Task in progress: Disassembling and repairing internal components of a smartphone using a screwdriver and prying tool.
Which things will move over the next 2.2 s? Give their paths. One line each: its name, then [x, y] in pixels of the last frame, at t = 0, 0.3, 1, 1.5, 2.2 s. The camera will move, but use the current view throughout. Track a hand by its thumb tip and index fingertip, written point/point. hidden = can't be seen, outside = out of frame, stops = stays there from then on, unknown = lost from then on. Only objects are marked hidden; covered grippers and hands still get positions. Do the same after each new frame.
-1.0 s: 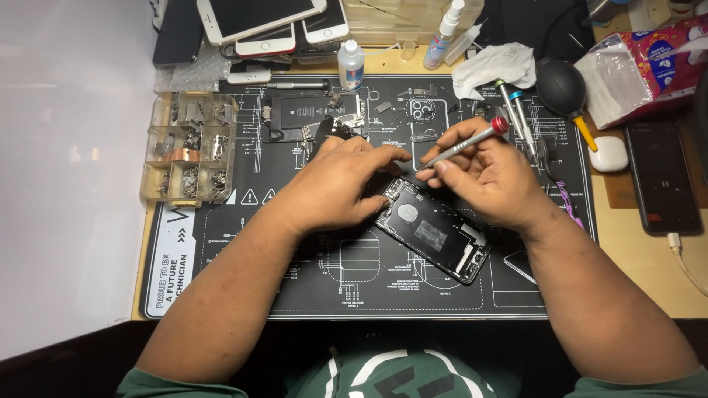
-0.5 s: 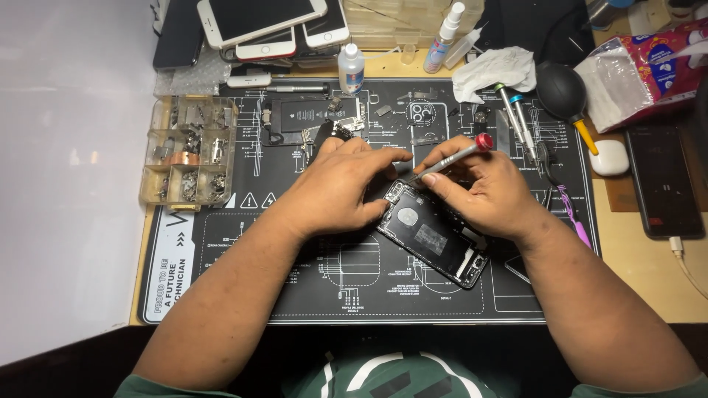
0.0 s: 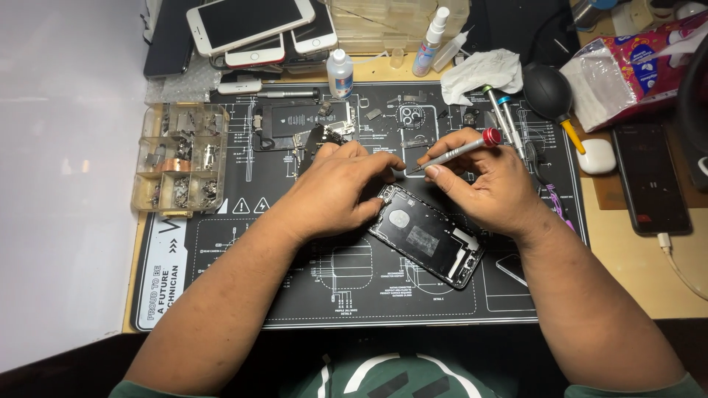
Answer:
silver screwdriver with red cap: [456, 153] [479, 135] [435, 141] [464, 156] [446, 180]
left hand: [377, 203]/[399, 167] [377, 204]/[396, 171] [335, 119]/[336, 126] [327, 117]/[331, 112] [335, 144]/[335, 119]
right hand: [431, 169]/[431, 157] [454, 149]/[454, 137] [450, 153]/[439, 147] [454, 169]/[446, 154] [445, 185]/[446, 178]

